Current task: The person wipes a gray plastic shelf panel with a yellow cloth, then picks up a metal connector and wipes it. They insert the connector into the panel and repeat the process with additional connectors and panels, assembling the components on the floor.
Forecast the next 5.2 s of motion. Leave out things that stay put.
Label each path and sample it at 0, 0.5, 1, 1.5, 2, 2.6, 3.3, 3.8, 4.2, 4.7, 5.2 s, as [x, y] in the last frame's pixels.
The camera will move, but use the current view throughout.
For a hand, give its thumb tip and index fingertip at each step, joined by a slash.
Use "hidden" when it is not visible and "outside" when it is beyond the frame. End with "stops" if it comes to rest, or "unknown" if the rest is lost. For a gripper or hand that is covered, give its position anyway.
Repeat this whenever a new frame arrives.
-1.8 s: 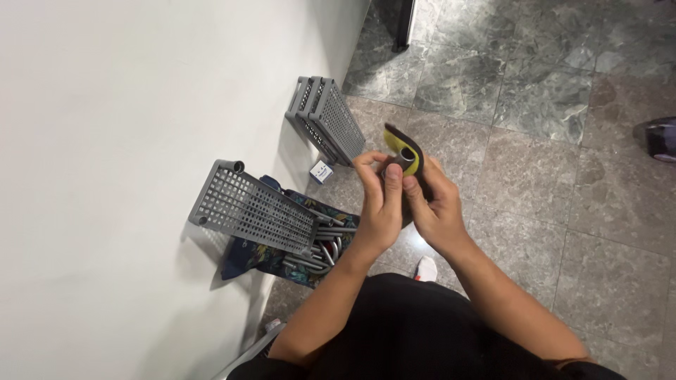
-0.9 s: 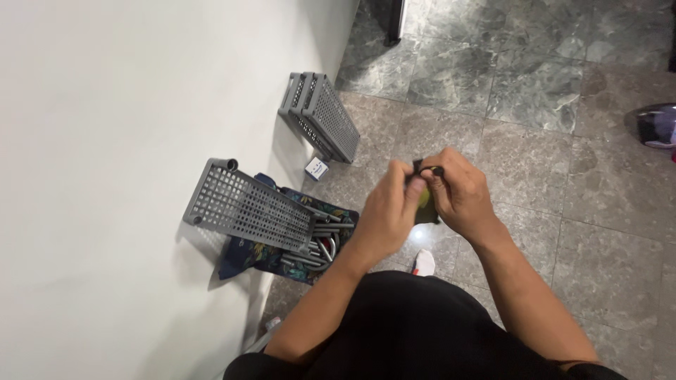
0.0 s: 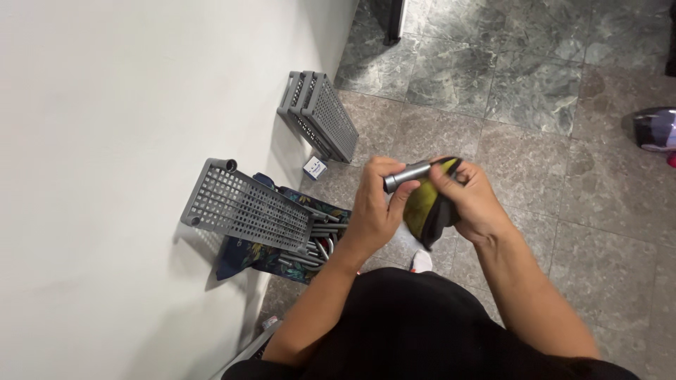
yellow and gray cloth: [429, 206] [436, 175] [423, 188] [402, 169] [403, 194] [420, 179] [443, 189] [411, 222] [406, 224] [419, 224] [416, 236]
short gray tube connector: [407, 176] [401, 179] [398, 169] [404, 166] [382, 157] [404, 170] [383, 167] [401, 170] [387, 168] [419, 162] [423, 164]
left hand: [415, 185]/[398, 169] [401, 183]/[393, 177] [388, 175]/[392, 174] [391, 173]/[392, 177] [376, 168]/[383, 168] [396, 177]/[408, 178] [372, 171]/[388, 154] [390, 171]/[411, 153] [392, 165]/[417, 168] [421, 174]/[425, 152] [423, 170]/[448, 156]
right hand: [436, 167]/[427, 166] [422, 183]/[421, 160] [408, 167]/[418, 158] [411, 183]/[388, 176] [406, 211]/[403, 155] [425, 189]/[420, 130] [483, 162]/[454, 146] [422, 189]/[400, 184] [405, 210]/[390, 198] [420, 194]/[408, 192] [434, 192]/[406, 188]

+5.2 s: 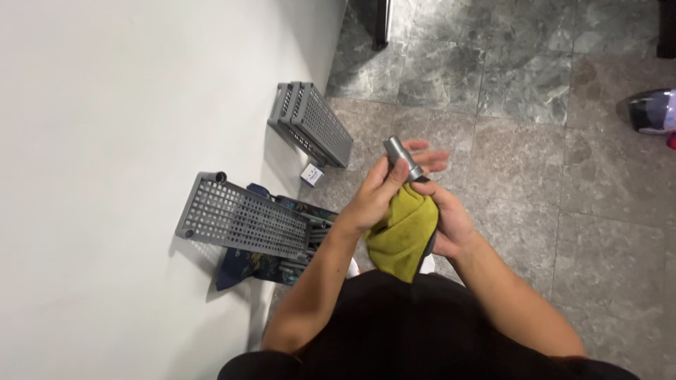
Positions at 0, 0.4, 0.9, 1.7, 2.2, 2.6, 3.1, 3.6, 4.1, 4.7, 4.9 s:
yellow and gray cloth: [402, 230] [401, 217] [374, 167] [381, 209] [361, 199] [377, 247] [389, 239] [386, 199] [418, 217] [411, 182] [400, 188]
short gray tube connector: [402, 158] [354, 140] [358, 151] [366, 169] [344, 186] [356, 198] [358, 198] [355, 177] [393, 174] [367, 166] [376, 173]
gray perforated shelf panel: [243, 216] [243, 216] [243, 216] [243, 216] [243, 216] [268, 211] [282, 186] [346, 124] [413, 133] [373, 135] [373, 133]
left hand: [402, 164]/[426, 150] [353, 143]/[361, 132] [382, 173]/[390, 152] [370, 178]/[359, 163] [349, 194]/[350, 198] [268, 222]/[243, 239] [282, 197]/[276, 188] [338, 146]/[331, 129] [385, 147]/[381, 130] [348, 143]/[346, 133] [357, 149]/[350, 133]
right hand: [417, 187]/[391, 185] [411, 190]/[401, 168] [378, 196]/[364, 162] [379, 180]/[384, 172] [348, 209]/[348, 183] [366, 190]/[359, 192] [367, 202]/[365, 190] [364, 198]/[366, 166] [393, 195]/[399, 159] [377, 199]/[402, 150] [372, 189]/[386, 161]

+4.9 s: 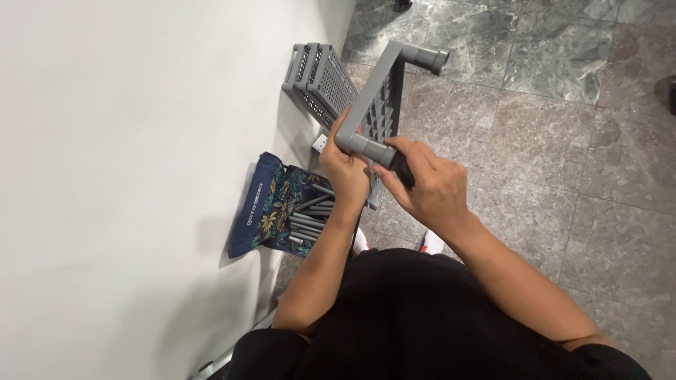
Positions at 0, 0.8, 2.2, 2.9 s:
yellow and gray cloth: [404, 171] [448, 218] [443, 204] [452, 198]
short gray tube connector: [379, 153] [432, 164] [427, 179] [432, 179]
gray perforated shelf panel: [378, 109] [342, 105] [351, 63] [357, 69]
left hand: [362, 127]/[355, 109] [273, 86]/[280, 80] [347, 95]/[346, 87] [349, 92]/[347, 82]
right hand: [375, 169]/[390, 141] [449, 168]/[443, 167] [427, 193]/[435, 171] [433, 192]/[445, 170]

